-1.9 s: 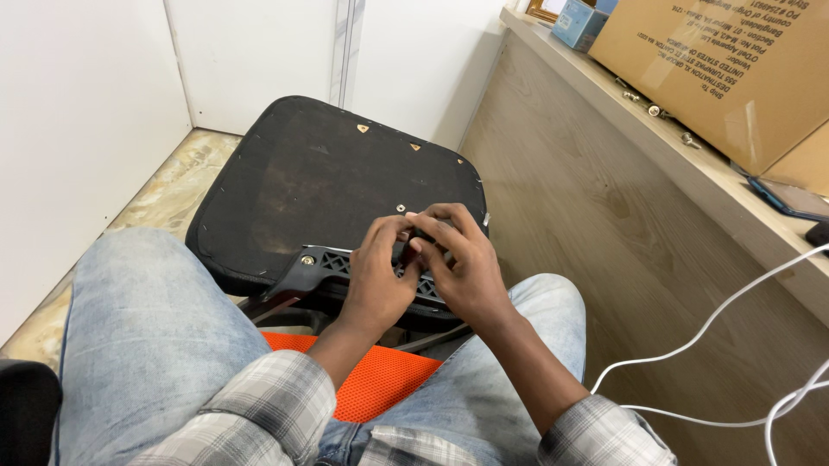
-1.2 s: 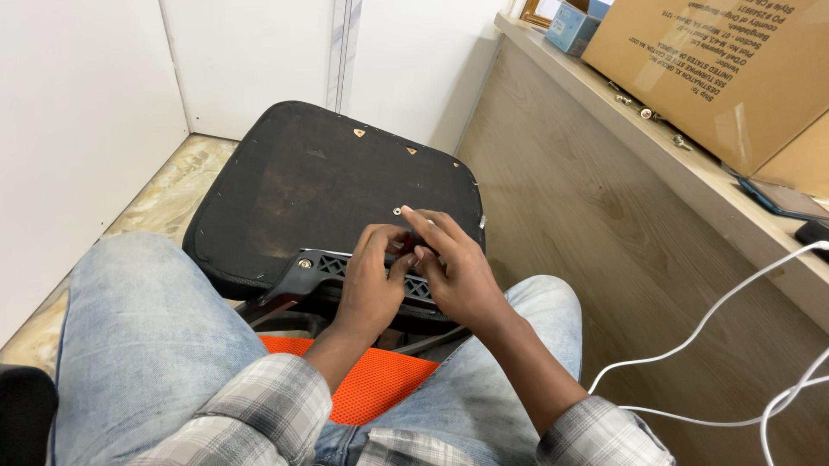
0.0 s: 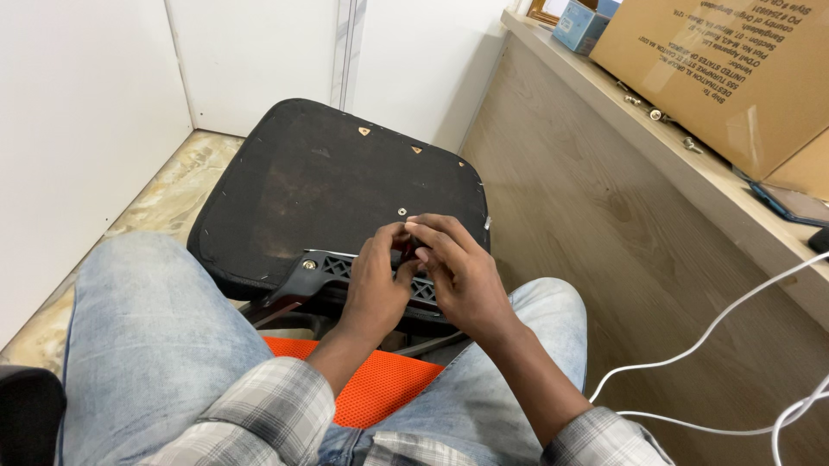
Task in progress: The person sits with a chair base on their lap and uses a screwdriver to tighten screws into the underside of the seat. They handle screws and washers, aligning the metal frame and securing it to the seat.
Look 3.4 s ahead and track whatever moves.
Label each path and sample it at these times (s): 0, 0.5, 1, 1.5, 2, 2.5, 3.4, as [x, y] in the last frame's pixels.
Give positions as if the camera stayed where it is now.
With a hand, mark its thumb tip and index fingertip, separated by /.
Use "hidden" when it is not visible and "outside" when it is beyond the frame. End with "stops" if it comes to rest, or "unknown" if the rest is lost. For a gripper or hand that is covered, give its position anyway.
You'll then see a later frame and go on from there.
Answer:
left hand: [419, 261]/[408, 232] [416, 262]/[409, 242] [417, 263]/[414, 239] [427, 268]/[418, 233] [420, 269]/[414, 216] [422, 269]/[418, 238] [422, 265]/[414, 242]
right hand: [413, 252]/[407, 226] [412, 255]/[401, 225] [419, 258]/[413, 222] [427, 265]/[409, 235] [414, 266]/[410, 233] [416, 269]/[423, 235] [415, 266]/[415, 231]

